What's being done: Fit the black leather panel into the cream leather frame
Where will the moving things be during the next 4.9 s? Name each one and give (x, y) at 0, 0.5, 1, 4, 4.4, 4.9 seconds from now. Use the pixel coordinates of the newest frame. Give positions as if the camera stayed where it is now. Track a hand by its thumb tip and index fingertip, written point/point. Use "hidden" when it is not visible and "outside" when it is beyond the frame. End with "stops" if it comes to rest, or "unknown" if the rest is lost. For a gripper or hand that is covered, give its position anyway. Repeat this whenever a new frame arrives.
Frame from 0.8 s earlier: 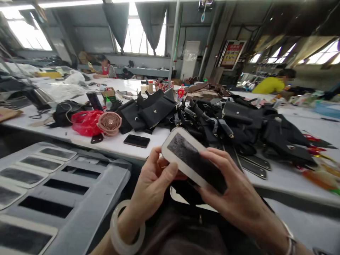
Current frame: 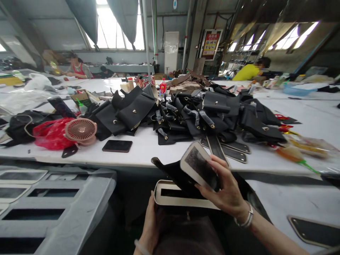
black leather bag with cream frame: (183, 194) (189, 194) (188, 195) hidden (192, 196) (192, 196)
black panel with cream border: (201, 168) (216, 163) (215, 167) (188, 194) (190, 193) (187, 191)
right hand: (201, 182)/(210, 161) (211, 180)/(220, 158) (214, 183)/(222, 161) (186, 209)/(175, 186) (180, 205)/(162, 193) (176, 202)/(157, 201)

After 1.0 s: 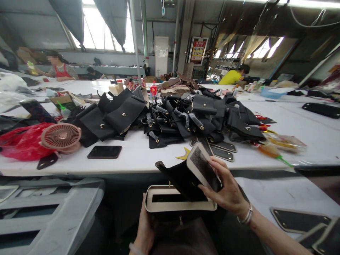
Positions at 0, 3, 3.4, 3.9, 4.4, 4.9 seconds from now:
black panel with cream border: (205, 169) (180, 198) (182, 196) (179, 195) stops
right hand: (204, 184)/(210, 162) (178, 214)/(167, 191) (172, 210)/(153, 200) (167, 207)/(147, 208) (159, 206)/(148, 207) (158, 203)/(151, 208)

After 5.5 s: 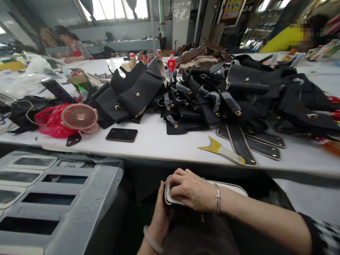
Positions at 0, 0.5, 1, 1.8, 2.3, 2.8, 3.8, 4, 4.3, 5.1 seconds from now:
black leather bag with cream frame: (205, 198) (211, 200) (212, 202) (212, 202) (207, 207) (217, 208) (211, 197) stops
black panel with cream border: (205, 196) (210, 198) (212, 197) (212, 198) (208, 199) (216, 199) (212, 196) stops
left hand: (164, 183)/(176, 181) (174, 190)/(177, 181) (175, 191)/(178, 187) (176, 198)/(178, 185) unknown
right hand: (176, 200)/(175, 201) (180, 196)/(176, 193) (202, 225)/(192, 210) (184, 223)/(171, 208) (198, 218)/(190, 215) (256, 244)/(235, 228) (258, 236)/(241, 231) (254, 233)/(243, 233) (250, 228)/(246, 234) (253, 230)/(245, 232)

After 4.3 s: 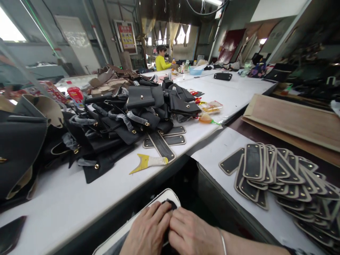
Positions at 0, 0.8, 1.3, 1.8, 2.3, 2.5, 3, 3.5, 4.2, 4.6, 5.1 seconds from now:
black leather bag with cream frame: (141, 230) (136, 235) (139, 229) (148, 219) (144, 225) (141, 229) (138, 231) (140, 229) (139, 230) (138, 234) (142, 228)
black panel with cream border: (141, 229) (137, 233) (139, 228) (148, 218) (144, 224) (141, 227) (138, 230) (140, 228) (139, 230) (138, 234) (142, 228)
left hand: (161, 229)/(174, 215) (168, 223)/(179, 212) (166, 221)/(177, 208) (165, 219)/(175, 208) (169, 219)/(177, 203) (170, 221)/(178, 205) (169, 220)/(177, 204) (171, 218)/(177, 204) (168, 215)/(178, 205) (173, 213)/(177, 209) (172, 213)/(177, 213)
right hand: (169, 237)/(175, 240) (171, 237)/(173, 240) (175, 220)/(174, 228) (173, 197)/(184, 204) (173, 194)/(184, 202) (173, 192)/(185, 200) (172, 193)/(185, 200) (166, 189)/(171, 194) (174, 206)/(186, 220) (177, 204)/(183, 222) (174, 211)/(185, 222)

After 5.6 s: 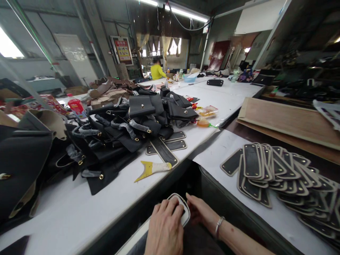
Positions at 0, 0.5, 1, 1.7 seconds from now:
right hand: (184, 193)/(185, 207) (181, 190)/(172, 201) (181, 194)/(169, 207) (181, 194)/(169, 208)

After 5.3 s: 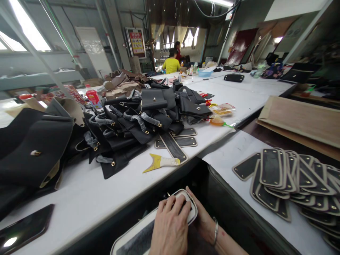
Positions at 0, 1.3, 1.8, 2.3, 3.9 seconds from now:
black leather bag with cream frame: (155, 228) (150, 233) (155, 239) (157, 237) (151, 239)
black panel with cream border: (155, 226) (147, 231) (155, 233) (155, 232) (142, 244)
left hand: (185, 217)/(194, 204) (159, 209)/(163, 195) outside/(113, 249) outside/(130, 235) outside/(120, 243)

